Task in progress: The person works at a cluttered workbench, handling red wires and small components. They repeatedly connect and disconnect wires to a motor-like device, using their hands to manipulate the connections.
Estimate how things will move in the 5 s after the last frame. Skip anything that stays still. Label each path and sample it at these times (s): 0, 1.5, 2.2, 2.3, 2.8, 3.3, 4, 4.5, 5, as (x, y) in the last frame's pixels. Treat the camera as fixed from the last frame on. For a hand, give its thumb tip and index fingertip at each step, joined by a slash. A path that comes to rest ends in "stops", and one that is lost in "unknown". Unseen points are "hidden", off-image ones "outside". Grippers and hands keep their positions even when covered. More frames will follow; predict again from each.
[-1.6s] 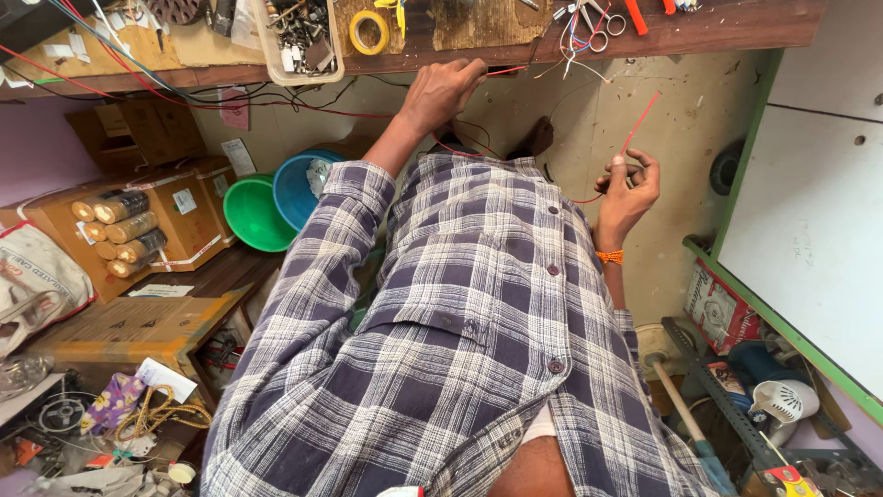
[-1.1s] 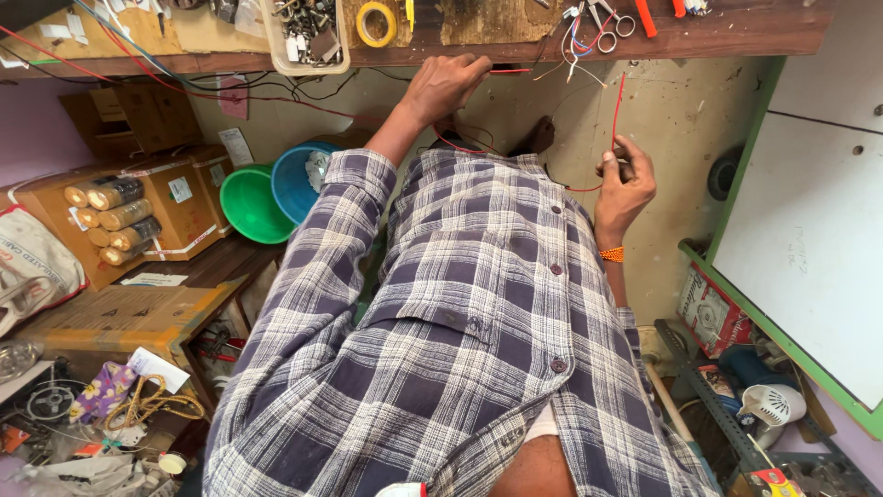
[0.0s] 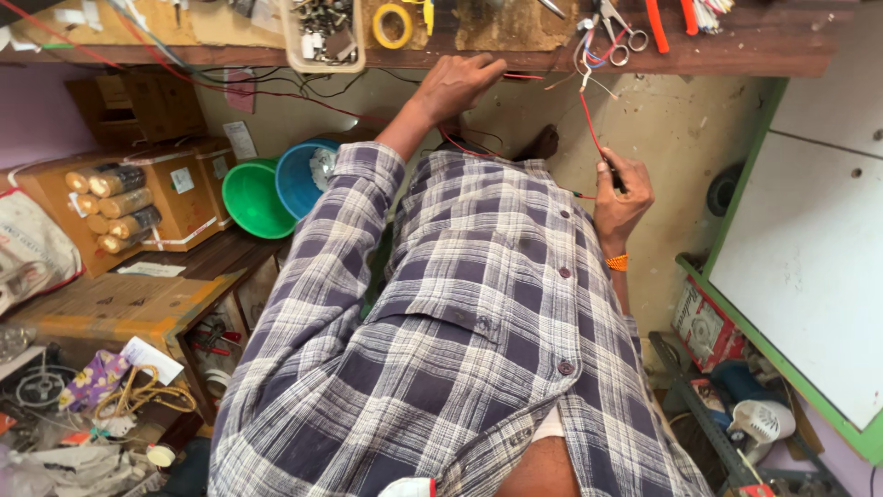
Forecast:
left hand: (492, 77)/(493, 71) (495, 77)/(504, 70) (497, 77)/(508, 67) stops

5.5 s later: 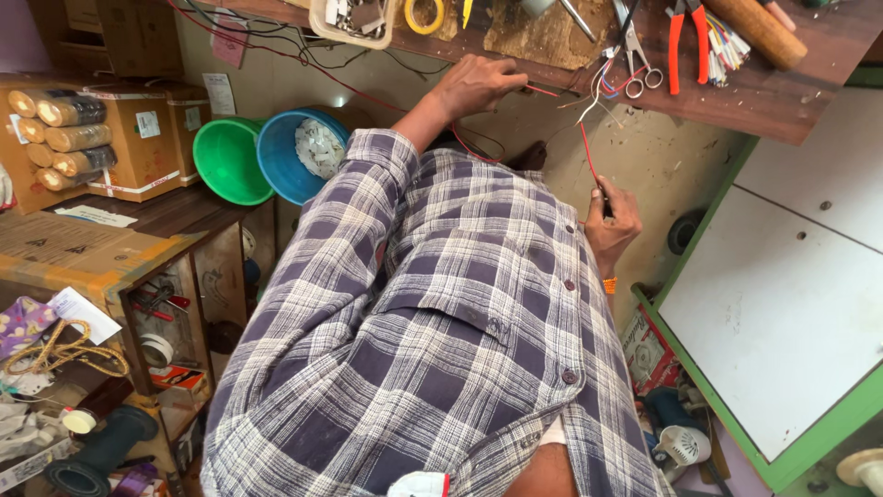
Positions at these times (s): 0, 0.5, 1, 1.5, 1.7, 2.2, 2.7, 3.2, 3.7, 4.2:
red test probe lead with dark grip: (593, 170) (592, 170) (592, 170) (592, 171) (592, 171) (590, 173) (591, 174) (576, 181) (578, 158) (574, 153)
right hand: (597, 192)/(602, 178) (597, 193)/(602, 178) (597, 193)/(602, 179) (598, 194)/(602, 181) (598, 194)/(602, 180) (596, 195)/(600, 182) (595, 194)/(599, 180) (583, 199)/(586, 184) (584, 175)/(587, 163) (581, 172)/(583, 159)

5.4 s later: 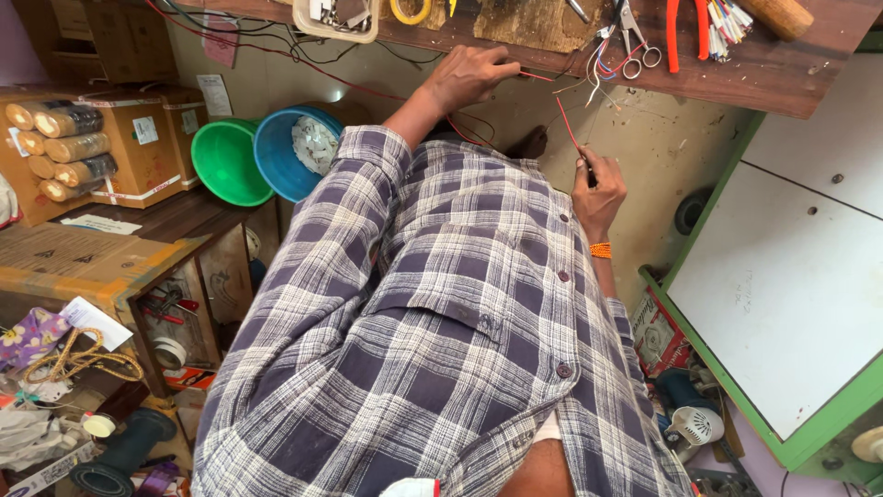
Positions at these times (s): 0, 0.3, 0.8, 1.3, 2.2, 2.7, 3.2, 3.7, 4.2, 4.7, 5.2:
red test probe lead with dark grip: (574, 139) (574, 135) (574, 136) (574, 137) (573, 138) (575, 136) (577, 138) (583, 141) (611, 153) (667, 126) (668, 113)
right hand: (582, 161)/(583, 148) (581, 156)/(583, 143) (581, 157)/(582, 143) (582, 157)/(583, 144) (581, 158)/(583, 144) (581, 155)/(581, 141) (583, 157)/(585, 145) (587, 161)/(591, 149) (611, 167)/(610, 160) (665, 143)/(674, 132) (668, 129)/(676, 117)

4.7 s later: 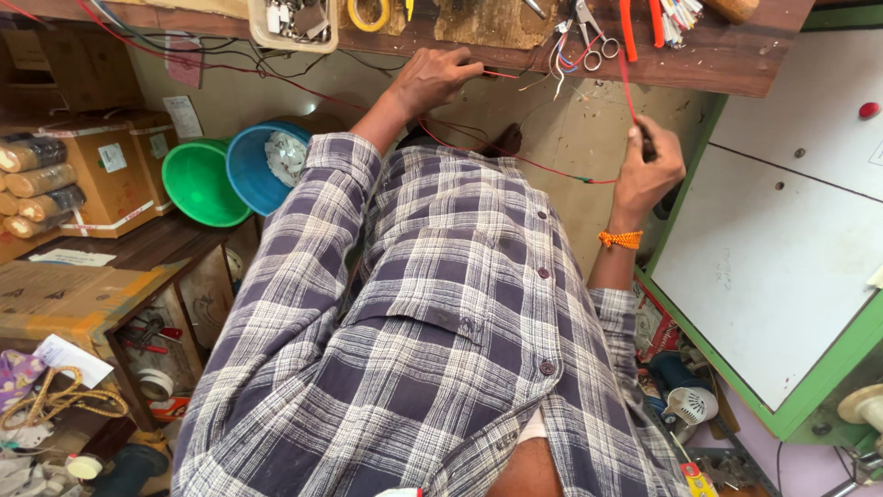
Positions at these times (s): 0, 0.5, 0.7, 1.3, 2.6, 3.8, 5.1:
red test probe lead with dark grip: (484, 72) (485, 72) (483, 74) (490, 73) (501, 68) stops
left hand: (462, 77)/(482, 66) (462, 77)/(481, 67) (461, 80)/(479, 68) (466, 79)/(490, 65) (489, 77)/(504, 61) (481, 76)/(501, 63) (480, 78)/(506, 61)

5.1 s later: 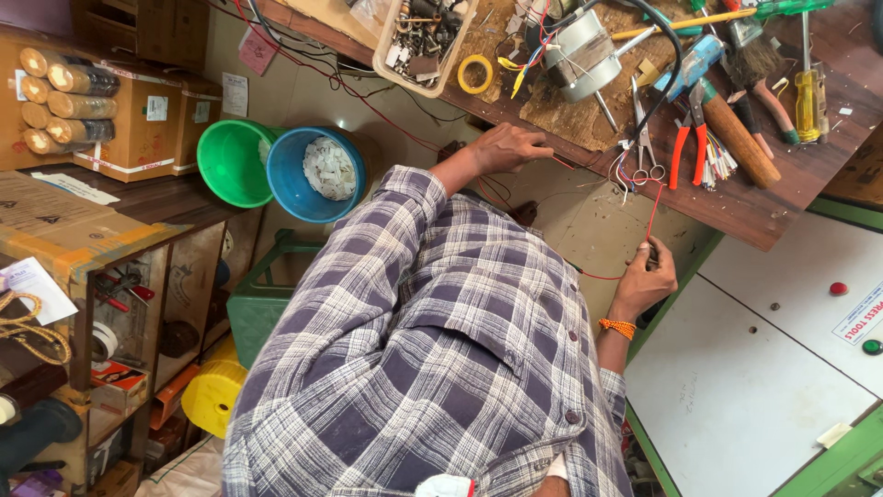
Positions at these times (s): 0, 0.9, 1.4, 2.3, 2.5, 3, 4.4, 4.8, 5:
red test probe lead with dark grip: (648, 232) (651, 230) (652, 230) (649, 238) (676, 260) (661, 226) (644, 383) (632, 376) (655, 382)
red test probe lead with dark grip: (552, 156) (555, 157) (556, 157) (553, 155) (529, 157) (617, 192) (654, 390) (638, 380) (664, 387)
left hand: (529, 156)/(557, 150) (534, 155)/(558, 151) (535, 157)/(562, 152) (536, 152)/(549, 149) (522, 167)/(527, 151) (604, 223)/(618, 213) unknown
right hand: (645, 245)/(649, 239) (647, 244)/(652, 238) (646, 243)/(652, 238) (641, 253)/(647, 246) (666, 268)/(669, 261) (629, 231)/(627, 220) (660, 383)/(659, 377) (654, 384)/(656, 381) (697, 376)/(701, 374)

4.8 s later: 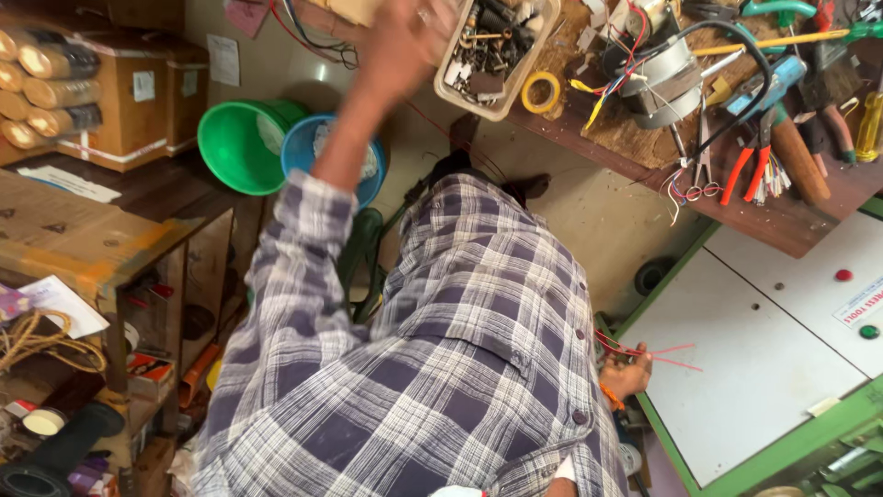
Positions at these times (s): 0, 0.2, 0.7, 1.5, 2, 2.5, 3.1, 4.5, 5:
red test probe lead with dark grip: (646, 353) (667, 359) hidden hidden hidden hidden hidden hidden hidden
red test probe lead with dark grip: (651, 358) (675, 363) hidden hidden hidden hidden hidden hidden hidden
left hand: (440, 27)/outside (494, 186)/(514, 171) (379, 312)/(411, 307) (373, 379)/(389, 386) (464, 287)/(480, 269) (561, 215)/(567, 191) (587, 44)/(603, 24) (579, 79)/(585, 71) (561, 55)/(559, 41)
right hand: (667, 362)/(668, 358) (707, 355)/(710, 353) (577, 305)/(578, 301) (635, 269)/(634, 261) (620, 74)/(635, 57) (651, 24)/(654, 23) (600, 77)/(626, 34) outside outside

